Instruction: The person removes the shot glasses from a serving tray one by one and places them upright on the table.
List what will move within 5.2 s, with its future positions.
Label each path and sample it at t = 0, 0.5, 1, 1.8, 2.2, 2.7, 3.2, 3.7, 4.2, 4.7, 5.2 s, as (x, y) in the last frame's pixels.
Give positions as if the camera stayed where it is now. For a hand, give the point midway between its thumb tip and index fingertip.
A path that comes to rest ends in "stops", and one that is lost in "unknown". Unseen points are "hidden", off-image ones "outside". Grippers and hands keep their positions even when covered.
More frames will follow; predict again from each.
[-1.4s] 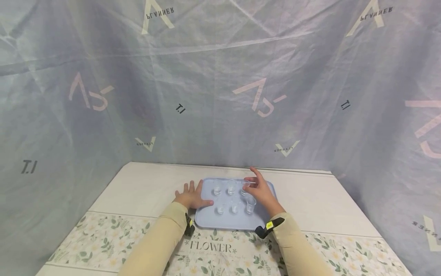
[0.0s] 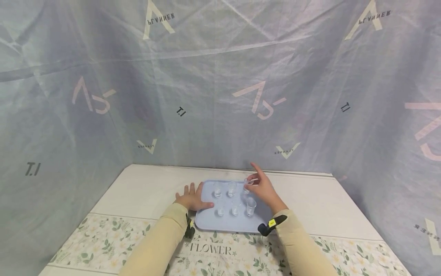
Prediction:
clear shot glass: (249, 186) (254, 182) (262, 181) (272, 183) (275, 182) (279, 183) (282, 184) (283, 187) stops
right hand: (249, 175) (252, 173) (261, 173) (273, 171) (278, 171) (282, 172) (285, 173) (286, 176) (286, 179) stops

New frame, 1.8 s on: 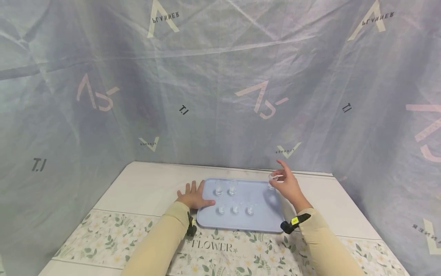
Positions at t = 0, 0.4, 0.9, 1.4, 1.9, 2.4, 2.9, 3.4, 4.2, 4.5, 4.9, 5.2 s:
clear shot glass: (273, 182) (276, 181) (281, 182) (284, 183) (284, 186) stops
right hand: (274, 171) (279, 170) (283, 171) (286, 172) (287, 175) (286, 178) (287, 179) (286, 179) (279, 171) (276, 170) (272, 173) (269, 176)

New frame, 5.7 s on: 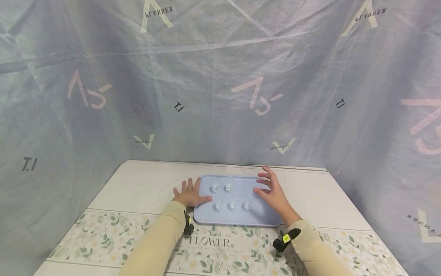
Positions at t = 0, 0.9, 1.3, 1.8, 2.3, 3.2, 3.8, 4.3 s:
clear shot glass: (247, 203) (247, 203) (247, 202) (248, 201) (251, 200) (262, 199) (271, 199) (277, 198)
right hand: (259, 179) (250, 191) (250, 192) (251, 190) (254, 188) (266, 186) (274, 186) (280, 186)

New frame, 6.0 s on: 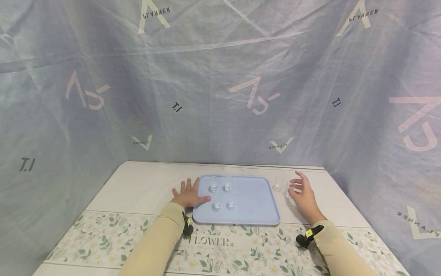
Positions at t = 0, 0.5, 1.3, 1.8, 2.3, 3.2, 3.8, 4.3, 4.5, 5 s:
right hand: (294, 180) (294, 178) (295, 177) (295, 178) (295, 178) (296, 178) (289, 171) (271, 169) (264, 168) (251, 170)

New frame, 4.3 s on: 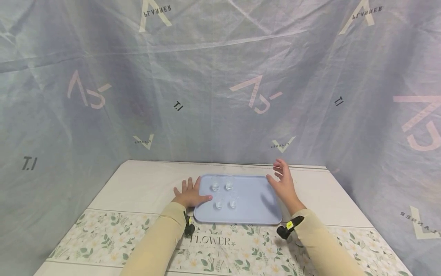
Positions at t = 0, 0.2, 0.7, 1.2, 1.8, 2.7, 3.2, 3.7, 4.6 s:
clear shot glass: (228, 184) (228, 184) (228, 184) (228, 184) (228, 184) (229, 183) (230, 183) (237, 182) (250, 185)
right hand: (273, 168) (266, 168) (252, 169) (240, 173) (232, 174) (230, 172) (231, 171) (237, 171) (250, 174)

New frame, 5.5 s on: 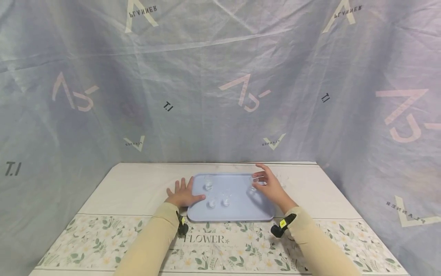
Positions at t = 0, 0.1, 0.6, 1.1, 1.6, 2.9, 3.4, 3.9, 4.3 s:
clear shot glass: (254, 184) (256, 185) (262, 186) (268, 186) (273, 187) stops
right hand: (255, 174) (257, 174) (263, 175) (270, 175) (275, 176) (278, 179) (278, 180) (279, 180) (280, 176)

